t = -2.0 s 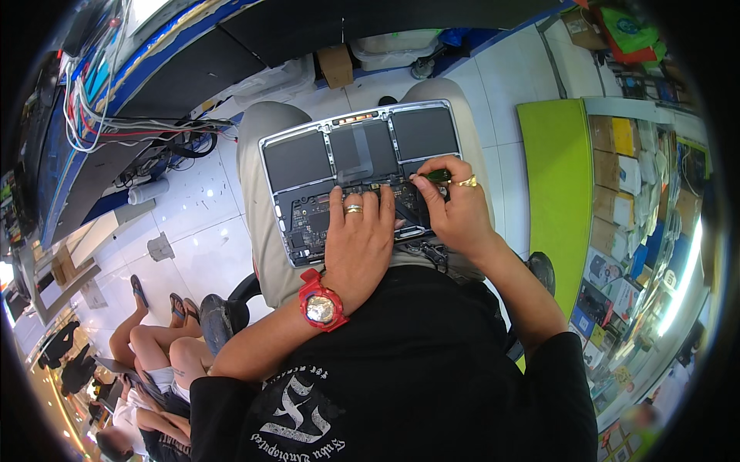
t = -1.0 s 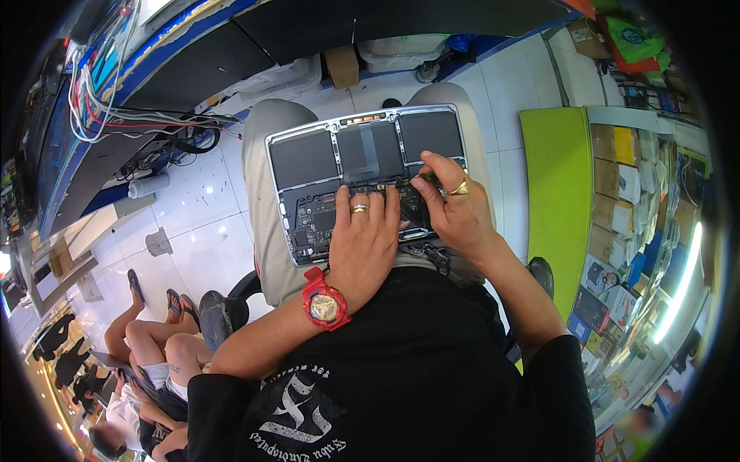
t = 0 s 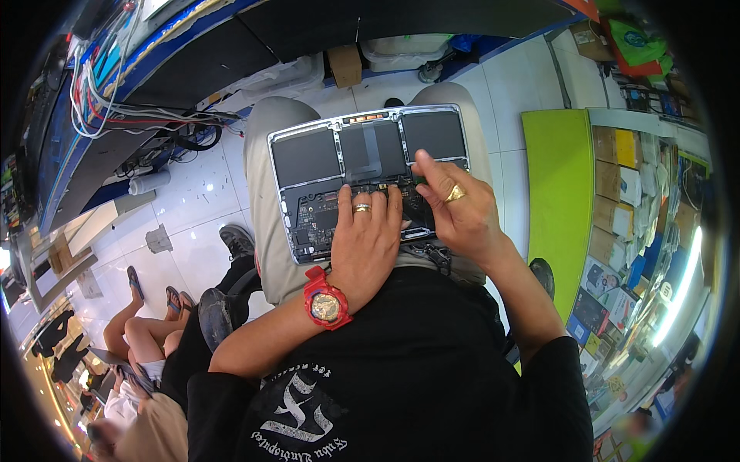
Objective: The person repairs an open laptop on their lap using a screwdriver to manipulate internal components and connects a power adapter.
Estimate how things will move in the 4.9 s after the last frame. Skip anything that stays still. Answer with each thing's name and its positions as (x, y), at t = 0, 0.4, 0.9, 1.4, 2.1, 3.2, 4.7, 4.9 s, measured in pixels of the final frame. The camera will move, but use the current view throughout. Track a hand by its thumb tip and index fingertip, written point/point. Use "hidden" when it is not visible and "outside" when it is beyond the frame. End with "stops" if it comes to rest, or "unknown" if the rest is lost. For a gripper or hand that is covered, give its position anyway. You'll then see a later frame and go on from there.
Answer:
left hand: (400, 221)/(393, 185) (401, 222)/(392, 187) (401, 221)/(392, 187) (401, 221)/(392, 187) (402, 221)/(392, 187) (400, 222)/(392, 186) (375, 224)/(368, 191) (375, 224)/(369, 190)
right hand: (417, 188)/(411, 150) (417, 189)/(408, 154) (416, 192)/(409, 154) (416, 190)/(407, 156) (420, 186)/(411, 155) (426, 189)/(412, 167) (441, 179)/(434, 164) (412, 192)/(415, 176)

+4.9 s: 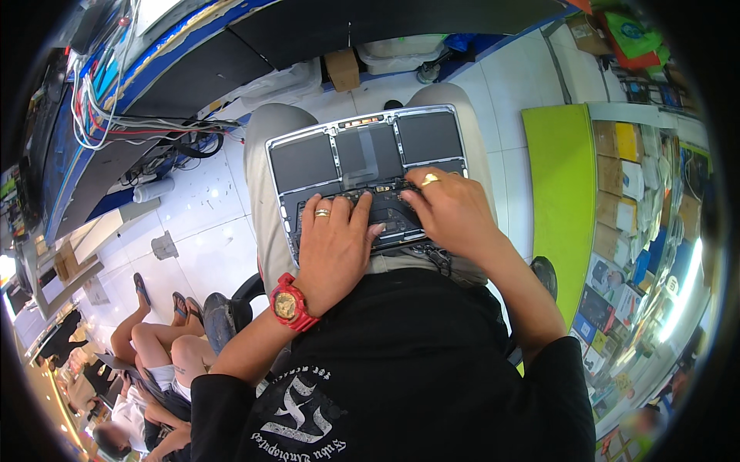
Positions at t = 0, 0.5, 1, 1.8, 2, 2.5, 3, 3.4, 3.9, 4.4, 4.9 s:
green-handled precision screwdriver: hidden hidden hidden (419, 185) (422, 180) (520, 13) outside outside outside (420, 203) (418, 212)
left hand: (374, 226)/(367, 193) (374, 226)/(367, 194) (376, 224)/(377, 190) (374, 223)/(375, 193) (377, 220)/(378, 189) (379, 217)/(377, 186) (375, 217)/(372, 188) (374, 217)/(368, 191) (349, 202)/(338, 200) (375, 227)/(362, 213) (380, 228)/(368, 223)
right hand: (410, 194)/(412, 178) (396, 186)/(403, 184) (410, 179)/(417, 179) (409, 185)/(419, 178) (417, 190)/(424, 174) (537, 5)/(544, 3) outside outside outside (431, 200)/(446, 177) (427, 208)/(440, 188)

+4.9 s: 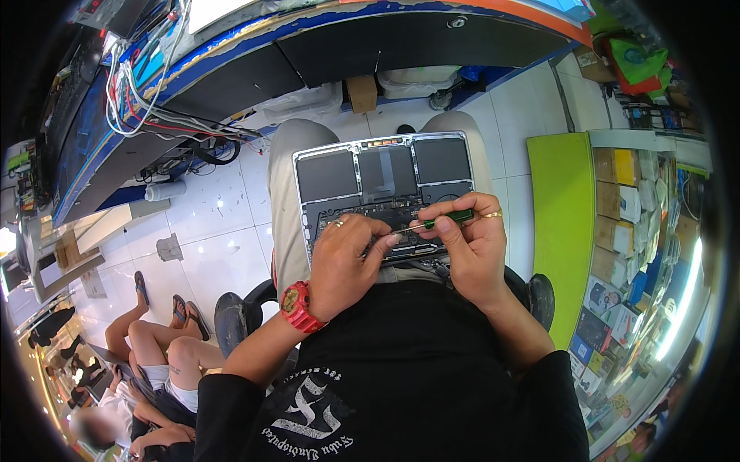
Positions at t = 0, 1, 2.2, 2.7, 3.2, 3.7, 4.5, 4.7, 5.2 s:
green-handled precision screwdriver: (431, 224) (440, 225) (425, 203) (412, 197) (414, 194) (414, 194) hidden hidden hidden
left hand: (394, 239)/(384, 234) (400, 243)/(392, 240) (385, 234)/(382, 214) (383, 234)/(383, 214) (386, 235)/(384, 213) (386, 235)/(384, 213) (400, 229)/(389, 216) (406, 224)/(393, 209) (407, 222)/(394, 210)
right hand: (440, 221)/(451, 204) (433, 228)/(448, 195) (418, 205)/(427, 188) (404, 208)/(407, 177) (409, 203)/(414, 175) (408, 204)/(415, 176) (428, 202)/(412, 181) (432, 196)/(418, 174) (434, 193)/(420, 169)

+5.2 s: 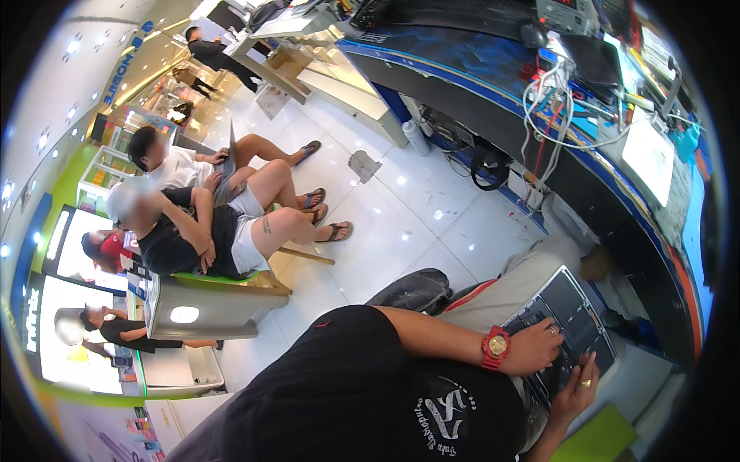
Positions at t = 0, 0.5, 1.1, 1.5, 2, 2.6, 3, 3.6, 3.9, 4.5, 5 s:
green-handled precision screwdriver: hidden (579, 359) (575, 359) (576, 360) (576, 361) (572, 361) (588, 373) (579, 390) (579, 394) (573, 365) hidden
left hand: (546, 365)/(549, 351) (538, 358)/(552, 347) (539, 359)/(552, 347) (538, 358)/(552, 347) (538, 358)/(552, 347) (537, 358)/(553, 347) (540, 356)/(556, 347) stops
right hand: (578, 367)/(591, 349) (569, 357)/(591, 344) (571, 361)/(588, 346) (571, 360)/(591, 346) (571, 363)/(590, 347) (571, 363)/(584, 349) (588, 375)/(606, 364) (604, 385)/(604, 372) (605, 384)/(602, 371) (570, 367)/(574, 361) unknown

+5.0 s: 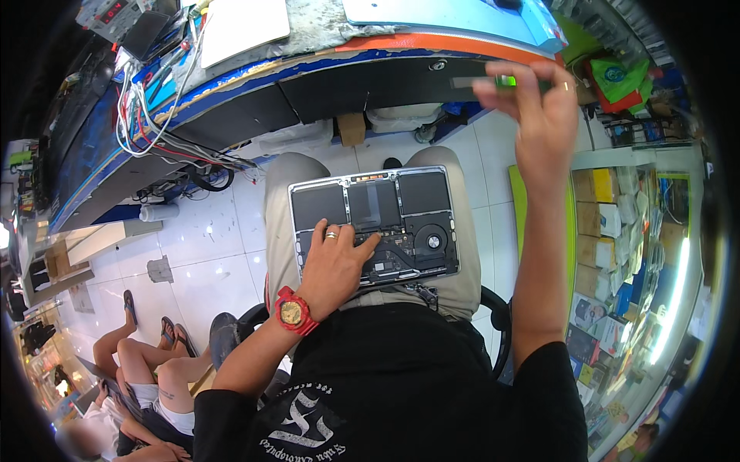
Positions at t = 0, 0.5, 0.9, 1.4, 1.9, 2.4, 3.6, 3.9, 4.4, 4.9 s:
green-handled precision screwdriver: (503, 81) (423, 4) (426, 0) (459, 111) (419, 235) (412, 230) stops
right hand: (518, 70)/(518, 65) outside outside (470, 98)/(483, 89) (424, 234)/(434, 222) (414, 228)/(423, 218) (413, 224)/(420, 215) (414, 225)/(421, 216) stops

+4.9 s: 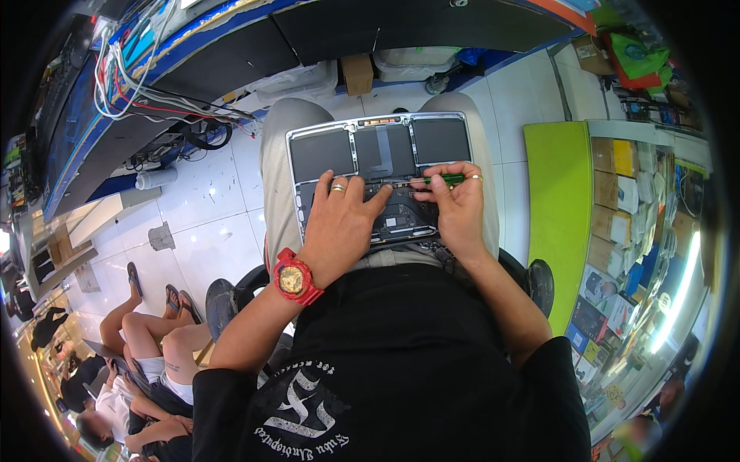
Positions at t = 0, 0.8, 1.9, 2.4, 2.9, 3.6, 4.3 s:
green-handled precision screwdriver: (428, 180) (429, 180) (429, 181) (430, 183) (429, 190) (427, 199) (427, 197)
left hand: (373, 207)/(386, 187) (375, 206)/(386, 186) (374, 206)/(386, 189) (374, 207)/(385, 188) (389, 209)/(384, 192) (391, 207)/(381, 203) (391, 207)/(382, 203)
right hand: (434, 176)/(444, 166) (436, 176)/(447, 167) (436, 176)/(446, 165) (436, 177)/(446, 167) (436, 181)/(444, 171) (431, 199)/(443, 182) (433, 197)/(444, 181)

